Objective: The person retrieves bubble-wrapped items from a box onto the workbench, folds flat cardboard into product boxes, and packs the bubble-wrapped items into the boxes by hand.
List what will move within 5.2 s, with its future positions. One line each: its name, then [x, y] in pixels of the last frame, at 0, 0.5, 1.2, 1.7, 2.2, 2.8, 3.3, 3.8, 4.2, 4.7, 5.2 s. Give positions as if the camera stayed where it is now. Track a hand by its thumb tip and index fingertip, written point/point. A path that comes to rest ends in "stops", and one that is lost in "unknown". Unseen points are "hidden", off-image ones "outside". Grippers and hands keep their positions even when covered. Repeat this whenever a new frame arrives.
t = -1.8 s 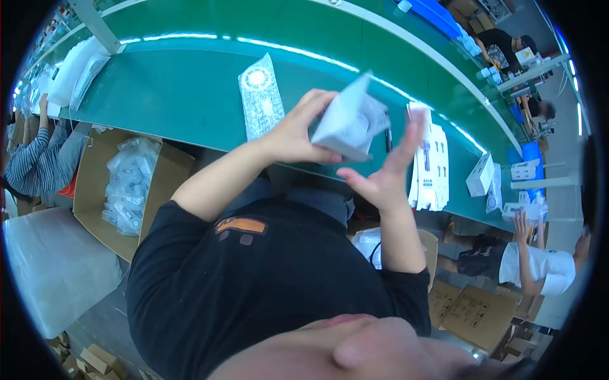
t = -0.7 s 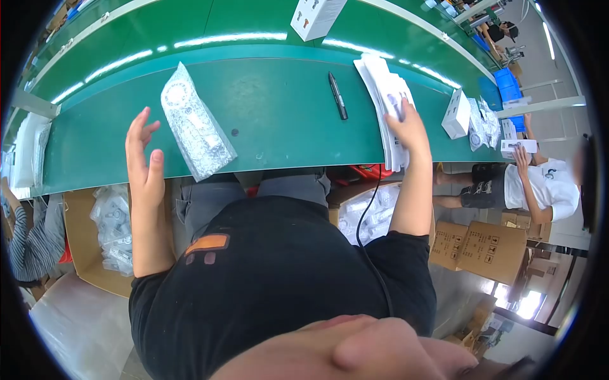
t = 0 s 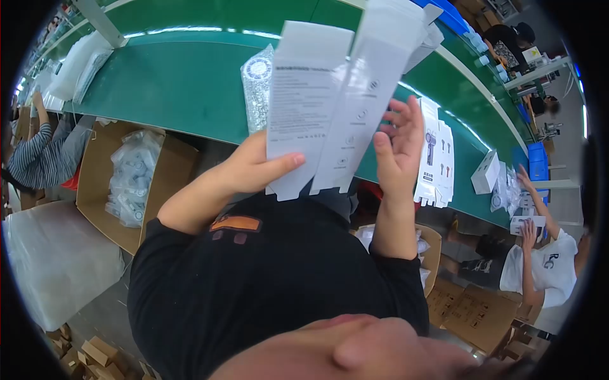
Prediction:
white printed product box: [333, 106] [314, 137] [264, 213] [263, 185] [289, 129] [309, 143] [214, 101] [312, 91] [370, 131] [399, 147] [385, 150]
left hand: [298, 157]/[313, 133] [280, 174]/[307, 138] [226, 212]/[249, 195] [250, 216]/[273, 169] [289, 202]/[258, 114] [283, 198]/[281, 107] [179, 90]/[219, 63] [246, 203]/[240, 99] [348, 174]/[351, 52] [370, 160]/[389, 99] [351, 138]/[376, 95]
right hand: [375, 133]/[402, 98] [335, 155]/[342, 121] [297, 259]/[277, 214] [310, 255]/[277, 191] [290, 191]/[332, 95] [313, 174]/[331, 100] [286, 190]/[315, 93] [336, 160]/[393, 68] [430, 247]/[451, 89] [434, 207]/[444, 112] [419, 179]/[409, 112]

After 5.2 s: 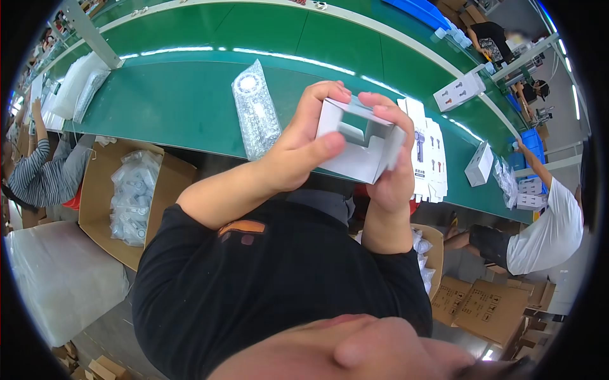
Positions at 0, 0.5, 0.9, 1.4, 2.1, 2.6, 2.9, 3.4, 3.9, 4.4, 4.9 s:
white printed product box: [359, 139] [354, 145] [359, 147] [351, 153] [352, 159] [354, 163] [352, 163] [326, 118] [246, 117] [256, 101] [264, 108]
bubble-wrapped handheld fan: [255, 110] [255, 110] [255, 110] [255, 110] [255, 110] [255, 110] [255, 110] [255, 110] [269, 152] [344, 103] [349, 88]
left hand: [322, 128]/[348, 92] [338, 138]/[349, 107] [345, 179]/[360, 101] [339, 171]/[355, 101] [346, 180]/[368, 114] [352, 182]/[375, 116] [343, 176]/[373, 119] [337, 197]/[363, 193] [231, 145]/[195, 105] [216, 129]/[188, 92] [225, 166]/[227, 99]
right hand: [394, 161]/[378, 102] [365, 139]/[370, 122] [393, 140]/[394, 119] [395, 176]/[371, 123] [361, 167]/[373, 125] [368, 161]/[377, 125] [364, 158]/[374, 122] [390, 185]/[378, 96] [273, 134]/[256, 129] [386, 141]/[379, 85] [385, 119]/[388, 70]

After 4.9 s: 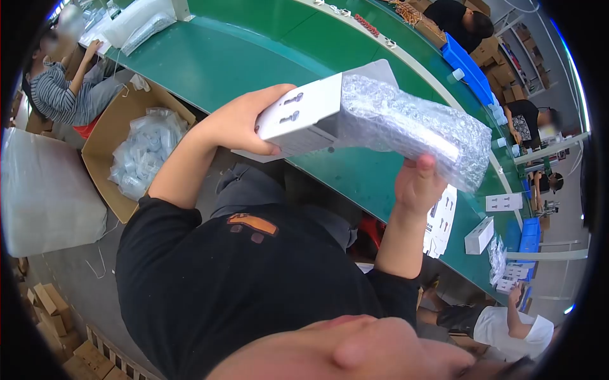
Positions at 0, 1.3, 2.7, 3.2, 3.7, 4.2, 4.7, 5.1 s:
white printed product box: [309, 116] [306, 164] [458, 121] stops
bubble-wrapped handheld fan: [411, 128] [369, 130] hidden hidden hidden hidden hidden hidden
bunch of bubble-wrapped fans: hidden hidden hidden hidden hidden hidden [364, 277] [364, 292]
left hand: [275, 153]/[298, 94] [283, 181]/[305, 128] [319, 151]/[328, 128] [318, 149]/[330, 132] stops
right hand: [432, 163]/[443, 124] [361, 182]/[381, 155] [447, 222]/[471, 211] [361, 294]/[357, 313] [356, 292]/[350, 297] [367, 269]/[353, 283] [366, 268]/[354, 291] [371, 283]/[360, 285]

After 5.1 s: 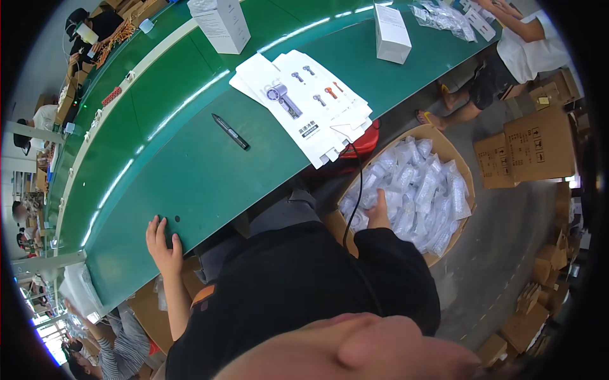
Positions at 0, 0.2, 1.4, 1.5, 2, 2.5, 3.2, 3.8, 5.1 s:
bunch of bubble-wrapped fans: [385, 197] [403, 193] [172, 185] [172, 185] [172, 185] [172, 185] [172, 185] [172, 185] [153, 211]
bunch of bubble-wrapped fans: hidden hidden hidden hidden [391, 208] [391, 208] [401, 209] [446, 155] [190, 166]
right hand: [377, 188]/[376, 195] [397, 187]/[399, 183] [404, 140]/[410, 133] [415, 171]/[423, 171] [381, 208]/[393, 219] [381, 209]/[391, 217] [390, 212]/[405, 215] [413, 165]/[426, 152] [171, 195]/[173, 160]

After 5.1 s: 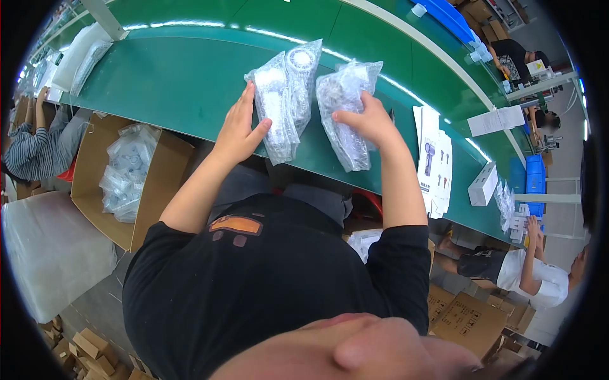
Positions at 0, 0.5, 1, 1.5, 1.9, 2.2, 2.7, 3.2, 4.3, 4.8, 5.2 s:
bunch of bubble-wrapped fans: [346, 112] [332, 115] [350, 115] [350, 115] [350, 115] [350, 115] [350, 115] [350, 115] [350, 115] [350, 115] hidden
bunch of bubble-wrapped fans: hidden hidden hidden [348, 292] [345, 297] [345, 297] [349, 294] [366, 298] [368, 100] stops
white printed product box: [434, 161] [434, 161] [434, 161] [434, 161] [434, 161] [434, 161] [434, 161] [434, 161] [438, 162] [512, 169] [329, 146]
left hand: [269, 122]/[250, 85] [270, 121]/[252, 86] [282, 108]/[267, 84] unknown
right hand: [334, 116]/[349, 96] [324, 123]/[353, 94] [415, 244]/[418, 242] [354, 292]/[358, 295] [337, 303]/[350, 305] [324, 310]/[346, 309] [329, 297]/[351, 302] [380, 299]/[377, 296] [407, 122]/[431, 108] [517, 200]/[518, 177] [373, 134]/[336, 124]

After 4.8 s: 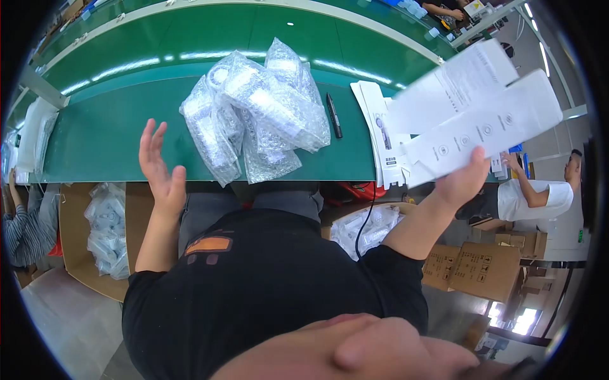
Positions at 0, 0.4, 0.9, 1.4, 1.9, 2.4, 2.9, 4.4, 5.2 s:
white printed product box: [471, 116] [272, 152] [231, 146] [231, 187] [240, 170] [248, 160] [267, 137] [266, 175] [282, 179]
left hand: [180, 166]/[147, 128] [246, 193]/[194, 141] [150, 197]/[114, 119] [193, 195]/[192, 141] [205, 235]/[236, 175] [207, 204]/[188, 166] [219, 226]/[154, 132] [214, 236]/[205, 220] [243, 229]/[236, 233]
right hand: [480, 148]/[476, 123] [298, 131]/[262, 133] [284, 198]/[256, 158] [247, 217]/[223, 186] [259, 196]/[243, 157] [256, 165]/[263, 122] [226, 214]/[237, 118] [238, 207]/[227, 207] [341, 256]/[274, 217]

